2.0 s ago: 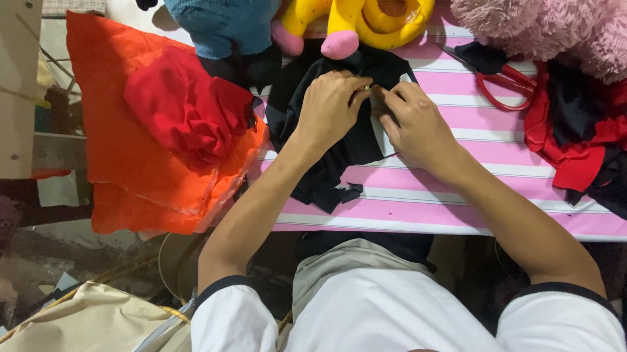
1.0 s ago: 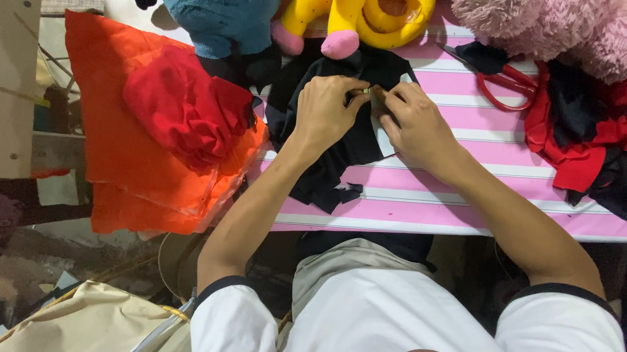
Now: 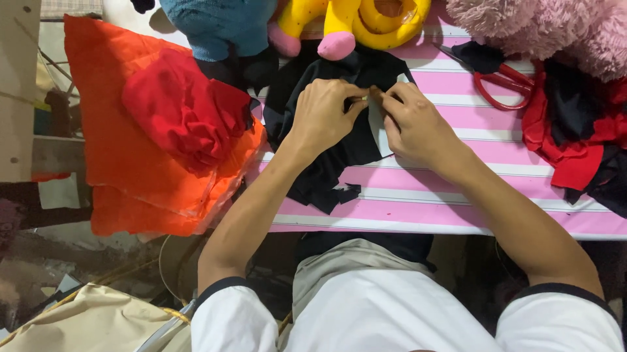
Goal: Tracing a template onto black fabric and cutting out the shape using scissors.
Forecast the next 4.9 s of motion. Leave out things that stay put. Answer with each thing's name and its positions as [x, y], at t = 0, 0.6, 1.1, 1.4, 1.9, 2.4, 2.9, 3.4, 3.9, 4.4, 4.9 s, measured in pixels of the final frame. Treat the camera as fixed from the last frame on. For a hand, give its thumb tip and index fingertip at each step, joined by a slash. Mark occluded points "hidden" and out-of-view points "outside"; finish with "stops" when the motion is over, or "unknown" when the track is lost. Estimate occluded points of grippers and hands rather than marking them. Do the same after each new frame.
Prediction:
small yellow-green chalk: [364, 98] [365, 102] [365, 129] [358, 106] [365, 107] [367, 135] [365, 119] [372, 143] [368, 130] [373, 146] [368, 128]
left hand: [362, 101]/[366, 94] [360, 108]/[367, 101] [362, 133]/[370, 125] [354, 111]/[361, 99] [361, 112]/[368, 100] [363, 139]/[369, 132] [365, 125]/[371, 113] [367, 150]/[373, 139] [367, 138]/[372, 128] [370, 156]/[373, 145] [367, 136]/[370, 125]
right hand: [387, 115]/[379, 106] [387, 114]/[378, 104] [388, 115]/[380, 109] [384, 117]/[379, 107] [377, 123]/[378, 106] stops

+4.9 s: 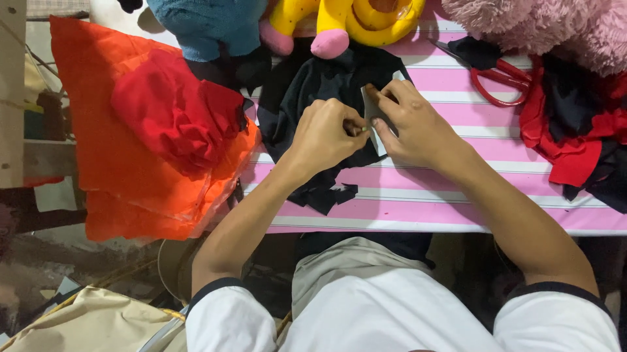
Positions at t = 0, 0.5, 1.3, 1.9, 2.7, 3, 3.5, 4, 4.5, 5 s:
large black fabric piece: [328, 90] [328, 90] [328, 90] [328, 90] [328, 90] [328, 90] [328, 90] [345, 154] stops
pale blue template: [381, 115] [381, 115] [381, 115] [381, 115] [400, 114] [435, 113] [453, 123] stops
small yellow-green chalk: [363, 128] [373, 153] [382, 166] [366, 106] [353, 92] [348, 93] [377, 100] [424, 68] [430, 69] [430, 69]
red-handled scissors: [483, 73] [483, 73] [483, 73] [483, 73] [483, 73] [483, 73] [483, 73] [483, 73] [476, 67] [472, 63]
left hand: [362, 136]/[366, 125] [368, 158]/[372, 150] [376, 171]/[384, 162] [364, 110]/[374, 99] [347, 94]/[358, 84] [343, 95]/[350, 91] [375, 101]/[376, 95] [364, 114]/[372, 81] [352, 137]/[370, 80] [356, 134]/[371, 74]
right hand: [375, 121]/[376, 110] [375, 120]/[375, 109] [377, 121]/[376, 109] [381, 124]/[372, 105] [400, 114]/[395, 83] [441, 86]/[436, 74] [384, 116]/[389, 94] [426, 67]/[430, 73] [447, 58]/[448, 58] [493, 76]/[490, 56]

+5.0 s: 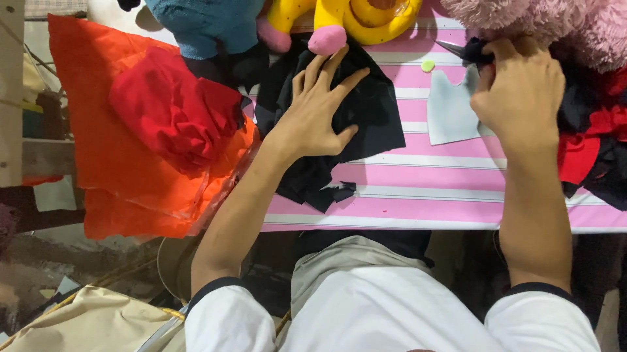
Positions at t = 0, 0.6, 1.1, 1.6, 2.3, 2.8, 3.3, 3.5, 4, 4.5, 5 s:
large black fabric piece: [343, 152] [345, 139] [342, 140] [340, 143] [331, 147] [330, 147] [335, 141] [334, 141] [334, 141] [330, 143] [326, 144]
red-handled scissors: [468, 57] [486, 55] [475, 68] [452, 69] [428, 66] [455, 47] [484, 66] [476, 66] [503, 64] [520, 54] [522, 76]
small black fabric scrap: [476, 50] [488, 49] [481, 58] [439, 48] [413, 54] [438, 53] [463, 53] [470, 50] [490, 44] [491, 57] [492, 74]
left hand: [354, 130]/[369, 70] [334, 101]/[375, 80] [354, 95]/[361, 58] [361, 88]/[359, 95] [355, 76]/[356, 80] [362, 83]/[368, 88] [361, 80]/[366, 88] [359, 78]/[366, 85] [360, 78]/[366, 78] [358, 82]/[365, 82] [347, 82]/[362, 83]
right hand: [492, 72]/[489, 52] [479, 75]/[501, 44] [474, 88]/[494, 65] [445, 83]/[447, 44] [415, 93]/[432, 37] [445, 80]/[475, 17] [452, 100]/[458, 46] [459, 81]/[473, 52] [475, 73]/[482, 39] [489, 51]/[521, 9] [507, 95]/[494, 24]

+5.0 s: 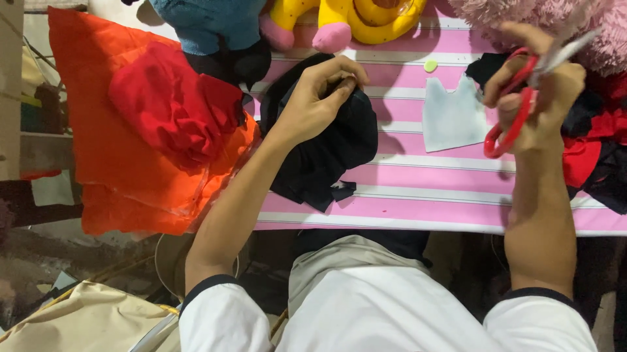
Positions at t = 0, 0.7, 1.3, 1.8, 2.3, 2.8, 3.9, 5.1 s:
red-handled scissors: [532, 80] [399, 116] [416, 117] [413, 118] [416, 117] [410, 125] [417, 123] [415, 126]
left hand: [351, 82]/[365, 83] [370, 102]/[388, 88] [368, 103]/[372, 102] [368, 94]/[366, 87] [368, 109]/[380, 101] [368, 113]/[381, 96] [365, 83]/[365, 69] [366, 86]/[373, 74]
right hand: [512, 98]/[499, 27] [380, 137]/[388, 101] [390, 124]/[403, 108] [387, 128]/[398, 109] [390, 124]/[397, 106] [383, 137]/[387, 116] [400, 151]/[390, 119] [406, 147]/[393, 123]

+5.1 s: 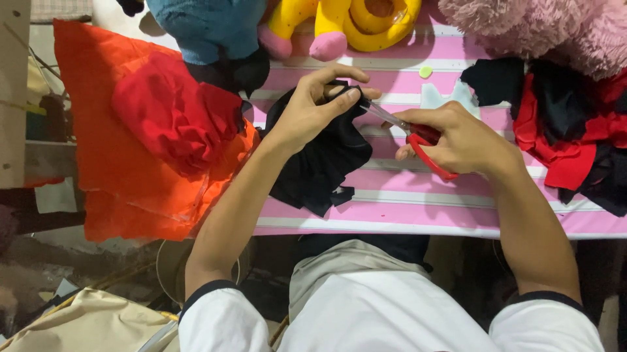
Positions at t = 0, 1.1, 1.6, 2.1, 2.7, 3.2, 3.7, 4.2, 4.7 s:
red-handled scissors: [409, 131] [454, 97] [449, 103] [449, 103] [438, 98] [402, 126] [407, 127] [418, 122] [408, 136]
left hand: [360, 94]/[366, 82] [362, 100]/[360, 108] [360, 105]/[360, 105] [361, 107]/[361, 105] [365, 102]/[365, 106] [374, 103]/[386, 100] [371, 100]/[381, 87] [360, 100]/[371, 95] [363, 118]/[377, 99]
right hand: [401, 151]/[388, 128] [451, 109]/[455, 79] [455, 127]/[450, 83] [449, 115]/[458, 82] [440, 113]/[445, 76] [386, 133]/[388, 108] [389, 124]/[395, 108] [397, 120]/[405, 105] [386, 136]/[392, 121]

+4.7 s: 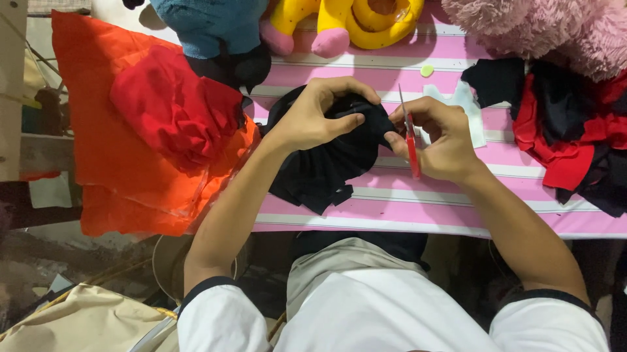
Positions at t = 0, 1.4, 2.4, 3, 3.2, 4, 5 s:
red-handled scissors: [409, 135] [422, 118] [414, 123] stops
left hand: [366, 116]/[380, 97] [361, 94]/[369, 78] [365, 95]/[381, 77] [364, 95]/[380, 79] [364, 95]/[381, 78] [364, 94]/[380, 79] [355, 90]/[367, 76]
right hand: [388, 135]/[395, 119] [408, 150]/[409, 107] [400, 153]/[402, 114] [399, 153]/[401, 117] [398, 153]/[401, 121] [400, 149]/[399, 131] [405, 143]/[398, 131]

